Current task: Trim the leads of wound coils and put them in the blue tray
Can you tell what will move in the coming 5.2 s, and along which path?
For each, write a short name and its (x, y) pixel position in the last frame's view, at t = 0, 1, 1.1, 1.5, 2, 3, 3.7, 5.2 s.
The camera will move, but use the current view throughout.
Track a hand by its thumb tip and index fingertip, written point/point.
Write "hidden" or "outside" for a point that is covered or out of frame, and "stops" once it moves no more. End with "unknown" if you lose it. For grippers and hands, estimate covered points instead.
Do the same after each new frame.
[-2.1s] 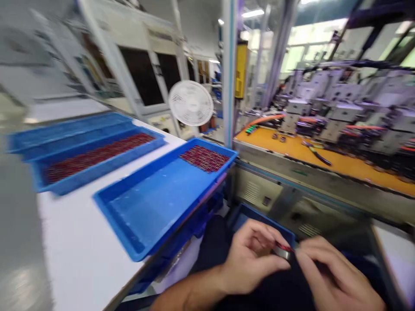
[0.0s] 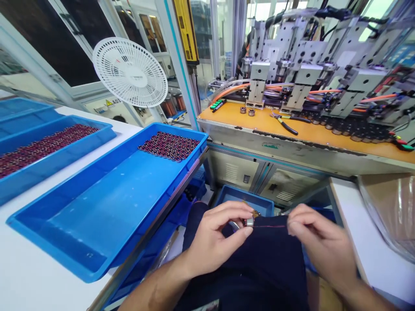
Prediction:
red wound coil: (249, 222) (234, 215) (229, 210) (221, 207) (231, 214) (236, 218) (238, 218) (230, 219)
green and black cutting pliers: (284, 124) (283, 117) (281, 119) (287, 131) (262, 243) (258, 246) (260, 243) (256, 245)
left hand: (251, 230)/(256, 219) (233, 223)/(241, 222) (228, 219)/(235, 218) (222, 214)/(225, 209) (231, 221)/(236, 215) (235, 226)/(241, 219) (236, 227)/(242, 222) (227, 231)/(218, 216)
right hand: (291, 220)/(291, 228) (281, 124)/(285, 113) (277, 123)/(285, 116) (286, 140)/(292, 133) (265, 265)/(257, 231) (260, 267)/(251, 234) (262, 264)/(253, 231) (265, 278)/(251, 234)

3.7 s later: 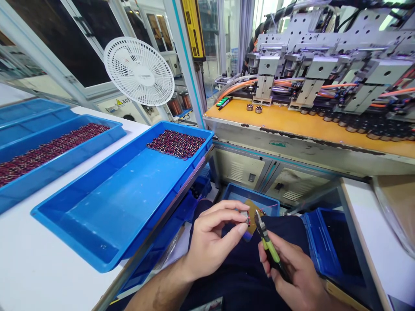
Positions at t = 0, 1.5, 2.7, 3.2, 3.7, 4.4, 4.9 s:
red wound coil: (246, 219) (237, 219) (171, 201) (179, 161) hidden hidden hidden
copper wound coil: (250, 107) (250, 107) (250, 107) (250, 107) (250, 107) (249, 107) (232, 106)
green and black cutting pliers: (268, 244) (260, 246) hidden hidden (288, 115) stops
left hand: (244, 227)/(250, 222) (234, 230)/(226, 215) (170, 197)/(177, 193) (185, 159)/(184, 159) (187, 155)/(185, 155) (252, 101)/(247, 97) (237, 101)/(230, 94)
right hand: (270, 266)/(261, 232) (273, 281)/(260, 235) unknown

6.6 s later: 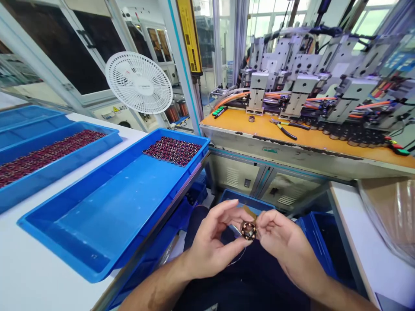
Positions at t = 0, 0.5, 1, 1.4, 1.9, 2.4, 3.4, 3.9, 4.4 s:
copper wound coil: (248, 231) (248, 232) (250, 240) (252, 248) (254, 248) (253, 252) (250, 259) (252, 262) (257, 252)
left hand: (249, 245)/(238, 202) (252, 257)/(255, 225) (253, 257)/(255, 231) (256, 268)/(261, 241) (255, 267)/(259, 240) (255, 275)/(260, 246) (256, 307)/(259, 254) outside/(260, 254) (261, 287)/(261, 235)
right hand: (258, 236)/(259, 238) (261, 233)/(262, 239) (264, 239)/(269, 253) (269, 244)/(272, 244) (263, 231)/(271, 245) (261, 242)/(266, 258) (279, 265)/(275, 260) (271, 267)/(263, 265) (274, 252)/(268, 258)

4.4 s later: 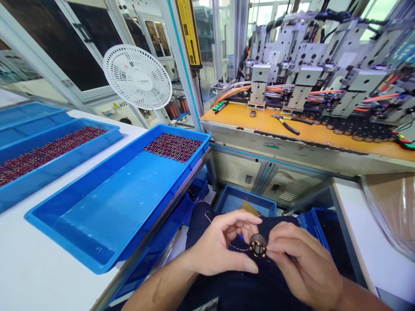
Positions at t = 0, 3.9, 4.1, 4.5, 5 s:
copper wound coil: (258, 246) (252, 234) (250, 229) (252, 221) (252, 223)
left hand: (261, 280)/(263, 230) (253, 253)/(252, 231) (256, 254)/(240, 234) (255, 239)/(250, 222) (252, 236)/(248, 220)

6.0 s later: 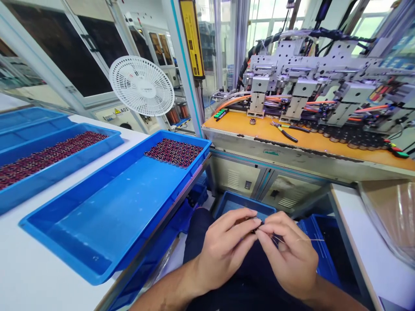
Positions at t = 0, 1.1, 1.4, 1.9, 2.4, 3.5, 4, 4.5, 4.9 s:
copper wound coil: (255, 229) (233, 210) (215, 204) (209, 207) (224, 217) (232, 223) (230, 217) (231, 220) (230, 223)
green and black cutting pliers: (285, 132) (285, 132) (282, 127) (290, 152) (256, 244) (258, 245) (267, 241) (262, 249) (258, 247)
left hand: (255, 235)/(262, 224) (233, 219)/(241, 216) (215, 212)/(218, 208) (211, 213)/(213, 208) (225, 223)/(228, 218) (232, 230)/(238, 225) (229, 230)/(220, 217) (226, 230)/(219, 218) (227, 233)/(220, 219)
right hand: (259, 232)/(258, 233) (278, 181)/(279, 193) (280, 131)/(285, 127) (287, 162)/(286, 150) (265, 261)/(253, 232) (262, 253)/(248, 230) (269, 261)/(261, 231) (275, 283)/(261, 239) (267, 279)/(256, 238)

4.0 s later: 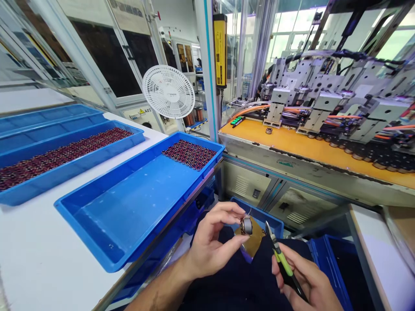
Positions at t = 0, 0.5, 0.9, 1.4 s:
green and black cutting pliers: (281, 257) (276, 264) (270, 260) (268, 259)
right hand: (281, 279)/(275, 245) (290, 305)/(276, 254) (281, 299)/(271, 251) (278, 294)/(265, 250)

